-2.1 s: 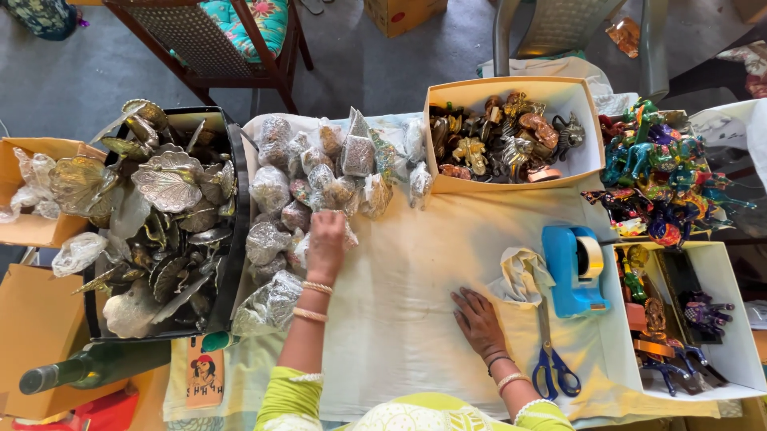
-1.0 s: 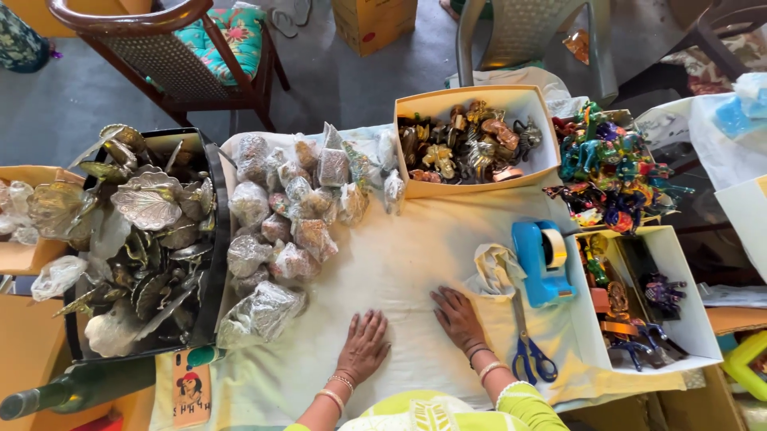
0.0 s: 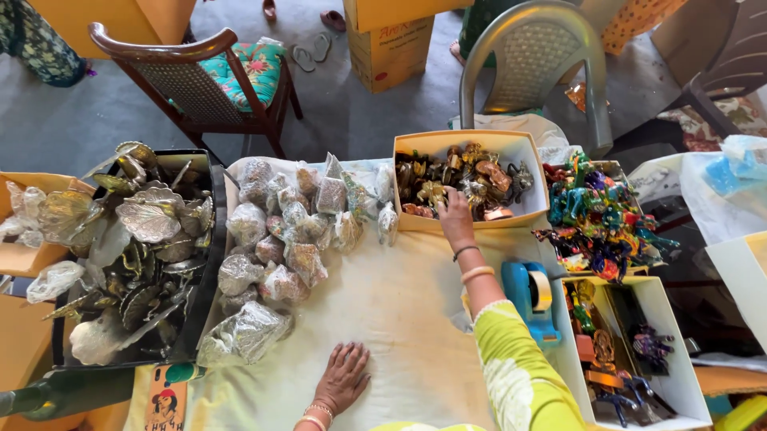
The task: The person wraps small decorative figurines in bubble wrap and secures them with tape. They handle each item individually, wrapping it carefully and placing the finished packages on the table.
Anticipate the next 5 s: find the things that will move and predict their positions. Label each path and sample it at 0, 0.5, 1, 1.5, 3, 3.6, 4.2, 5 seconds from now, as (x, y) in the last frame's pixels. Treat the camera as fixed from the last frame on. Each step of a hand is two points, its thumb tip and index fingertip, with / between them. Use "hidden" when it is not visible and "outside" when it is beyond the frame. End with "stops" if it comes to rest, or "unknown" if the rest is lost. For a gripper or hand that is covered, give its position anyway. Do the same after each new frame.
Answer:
small gold figurine: (433, 194) (429, 193) (440, 191) (459, 244) (466, 231) stops
white wiping cloth: (464, 314) (464, 314) (464, 314) (464, 314) (443, 301) (454, 295) (464, 318) (464, 318)
left hand: (368, 375)/(367, 349) (368, 376)/(367, 350) (368, 375)/(367, 349) (367, 375)/(367, 350) (368, 363)/(365, 339) outside outside outside
right hand: (440, 202)/(445, 188) (428, 209)/(444, 187) (452, 196)/(450, 183) (468, 239)/(470, 220) (452, 309)/(442, 301) (449, 300)/(449, 293) (355, 330)/(350, 326) outside

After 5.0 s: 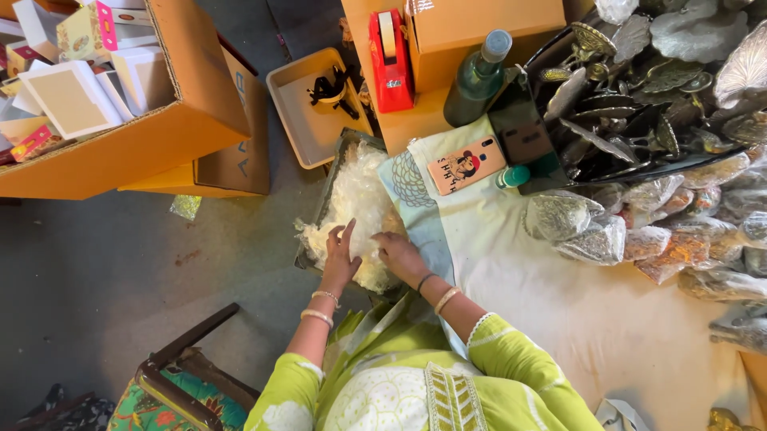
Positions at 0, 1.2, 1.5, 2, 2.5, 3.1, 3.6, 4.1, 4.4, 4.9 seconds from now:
piece of clear bubble wrap: (366, 243) (570, 327) (594, 381) (621, 412) (618, 426) outside outside outside outside outside
left hand: (358, 260)/(353, 221) (370, 241)/(357, 219) (378, 230)/(368, 217) outside/(632, 418) (614, 416)/(620, 408) (635, 416)/(635, 408) outside outside outside outside
right hand: (382, 250)/(373, 233) (585, 336)/(581, 318) (604, 395)/(611, 380) (607, 422)/(614, 419) outside outside outside outside outside outside

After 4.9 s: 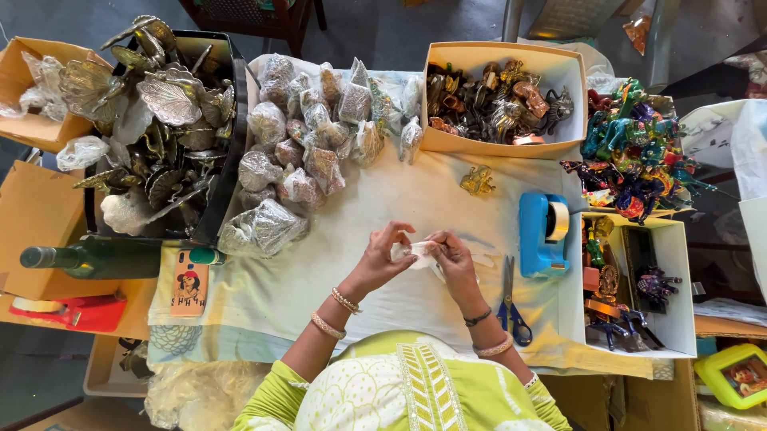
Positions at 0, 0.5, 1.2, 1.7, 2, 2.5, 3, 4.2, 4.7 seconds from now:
left hand: (415, 261)/(413, 232) (416, 256)/(413, 235) (408, 245)/(410, 241) (402, 241)/(404, 236) (401, 239)/(403, 235) (414, 253)/(406, 219) (409, 243)/(409, 224) (414, 244)/(410, 227) (418, 245)/(412, 227)
right hand: (426, 247)/(428, 249) (424, 250)/(429, 250) (419, 257)/(427, 253) (418, 261)/(424, 257) (416, 264)/(421, 261) (426, 247)/(428, 242) (416, 252)/(425, 242) (425, 249)/(433, 242) (423, 250)/(426, 246)

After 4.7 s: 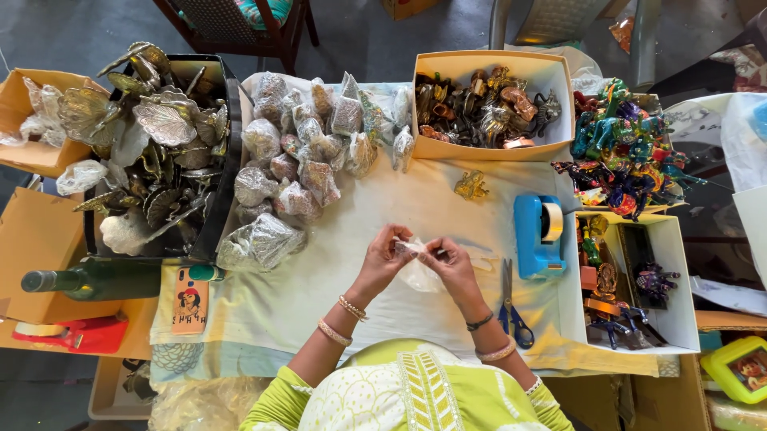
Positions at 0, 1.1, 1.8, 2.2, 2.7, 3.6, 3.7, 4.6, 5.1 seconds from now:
piece of clear bubble wrap: (418, 265) (424, 254) (407, 253) (411, 257) (409, 252) (411, 264) (411, 266) (419, 253) (419, 259)
left hand: (414, 251)/(407, 234) (404, 235)/(400, 238) (389, 235)/(387, 234) (400, 242)/(402, 234) (376, 227)/(386, 229) (403, 255)/(406, 240) (402, 253)/(405, 244) (393, 248)/(397, 240) (400, 267)/(412, 254)
right hand: (419, 256)/(422, 252) (466, 231)/(483, 220) (425, 251)/(430, 248) (442, 245)/(430, 237) (444, 237)/(442, 248) (417, 253)/(423, 243) (414, 253)/(419, 256) (415, 268)/(422, 269) (420, 267)/(428, 251)

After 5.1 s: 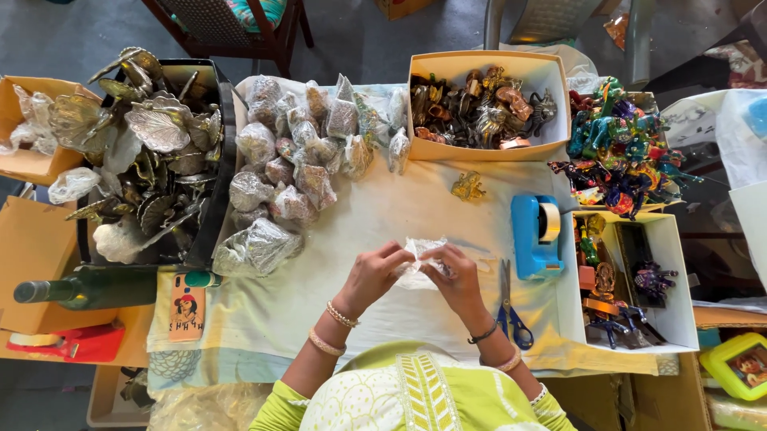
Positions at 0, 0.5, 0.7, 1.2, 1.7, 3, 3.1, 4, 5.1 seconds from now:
piece of clear bubble wrap: (418, 261) (413, 270) (419, 267) (419, 257) (411, 252) (405, 236) (404, 233) (408, 247) (389, 275)
left hand: (399, 269)/(411, 256) (409, 249)/(403, 259) (407, 247)/(400, 257) (373, 229)/(368, 214) (393, 236)/(402, 216) (374, 211)/(377, 229) (373, 211)/(377, 226) (397, 207)/(392, 213) (433, 283)/(432, 261)
right hand: (419, 269)/(427, 253) (422, 261)/(429, 260) (420, 275)/(422, 269) (479, 235)/(485, 226) (412, 275)/(440, 228) (444, 226)/(439, 225) (446, 222)/(439, 223) (439, 235)/(437, 227) (511, 331)/(520, 320)

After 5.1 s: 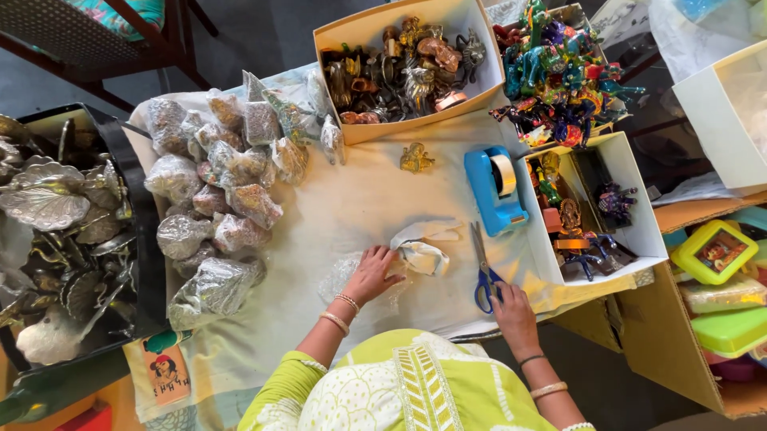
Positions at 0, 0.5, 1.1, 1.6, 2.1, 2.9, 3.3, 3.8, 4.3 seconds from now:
piece of clear bubble wrap: (357, 281) (348, 285) (379, 264) (376, 272) (391, 278) (423, 258) (425, 265) (428, 266) (426, 259)
blue-handled scissors: (485, 274) (484, 279) (461, 296) (470, 305) (454, 299) (462, 268) (467, 267) stops
left hand: (403, 276)/(396, 254) (387, 275)/(379, 268) (379, 245)/(381, 244) (377, 243)/(382, 242) (401, 249)/(404, 251) (442, 239)/(440, 238) (446, 239)/(441, 235) (444, 237)/(438, 236) (432, 216)/(435, 219)
right hand: (490, 300)/(496, 286) (484, 302)/(501, 278) (473, 312)/(474, 307) (488, 317)/(463, 310) (440, 324)/(448, 295) (449, 284)/(465, 273) (454, 283)/(469, 271) stops

